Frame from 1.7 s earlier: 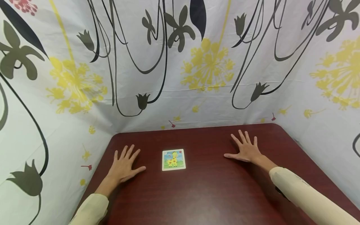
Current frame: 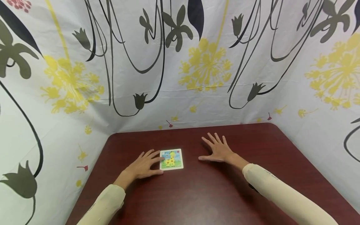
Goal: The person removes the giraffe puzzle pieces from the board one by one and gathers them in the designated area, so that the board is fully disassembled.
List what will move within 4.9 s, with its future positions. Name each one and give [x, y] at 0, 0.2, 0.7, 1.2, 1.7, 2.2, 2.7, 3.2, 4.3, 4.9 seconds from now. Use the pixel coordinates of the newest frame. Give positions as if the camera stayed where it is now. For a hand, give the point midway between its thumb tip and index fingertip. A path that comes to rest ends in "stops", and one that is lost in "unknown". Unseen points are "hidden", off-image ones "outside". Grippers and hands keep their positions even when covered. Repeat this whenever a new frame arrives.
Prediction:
right hand: [205, 148] [202, 148] [192, 149] [181, 150] [174, 152] [171, 153] [171, 152] [170, 153] [170, 152] [174, 149]

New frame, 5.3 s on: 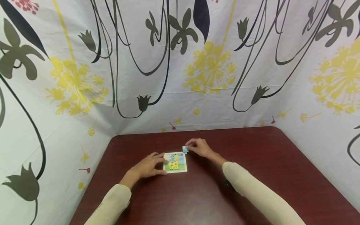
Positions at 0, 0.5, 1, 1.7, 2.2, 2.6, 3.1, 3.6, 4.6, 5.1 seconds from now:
light blue corner puzzle piece with cloud: [185, 149] [192, 148] [192, 150] hidden hidden [193, 149] stops
blue puzzle piece with giraffe head: [175, 156] [175, 156] [175, 156] [175, 156] [175, 156] [175, 156] [175, 156] [174, 156] [177, 152] [190, 148]
right hand: [190, 147] [197, 147] [197, 146] [189, 150] [181, 153] [176, 156] [175, 156] [175, 157] [179, 151] [193, 147]

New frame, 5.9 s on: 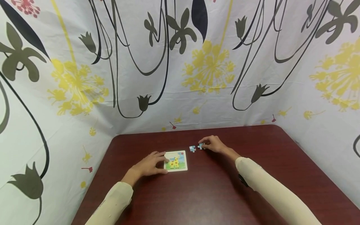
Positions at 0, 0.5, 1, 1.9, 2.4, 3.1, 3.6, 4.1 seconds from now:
right hand: [204, 145] [203, 146] [202, 148] [204, 146] [196, 148] [184, 154] [182, 156] [182, 156]

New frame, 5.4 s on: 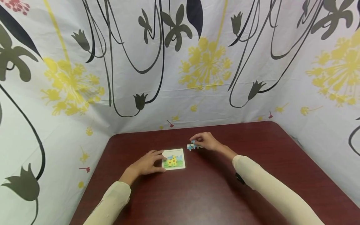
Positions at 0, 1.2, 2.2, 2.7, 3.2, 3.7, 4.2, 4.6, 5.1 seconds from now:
blue corner puzzle piece with red mark: [193, 142] [209, 144] stops
left hand: [169, 165] [169, 165] [169, 166] [168, 167] [168, 167] [168, 162] [168, 161] stops
right hand: [196, 142] [211, 142] [205, 143] [188, 150] [173, 157] stops

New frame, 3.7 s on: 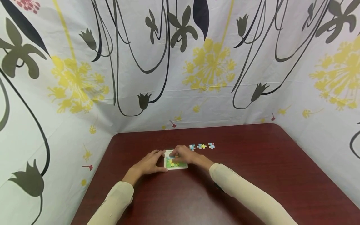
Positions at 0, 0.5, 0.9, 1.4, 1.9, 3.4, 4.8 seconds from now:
blue and green edge puzzle piece: [169, 159] [171, 159] [170, 159] [170, 159] [169, 159] [178, 155] [193, 154]
right hand: [174, 159] [174, 159] [174, 158] [175, 158] [174, 159] [181, 153] [199, 153]

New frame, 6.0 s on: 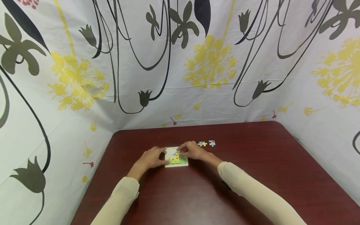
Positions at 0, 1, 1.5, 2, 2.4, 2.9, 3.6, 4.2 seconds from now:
yellow giraffe body puzzle piece: [176, 157] [176, 157] [176, 156] [176, 155] [183, 153] [196, 150] [203, 152] [203, 152]
right hand: [181, 153] [180, 155] [180, 152] [181, 151] [188, 149] [202, 146] [208, 147] [209, 148]

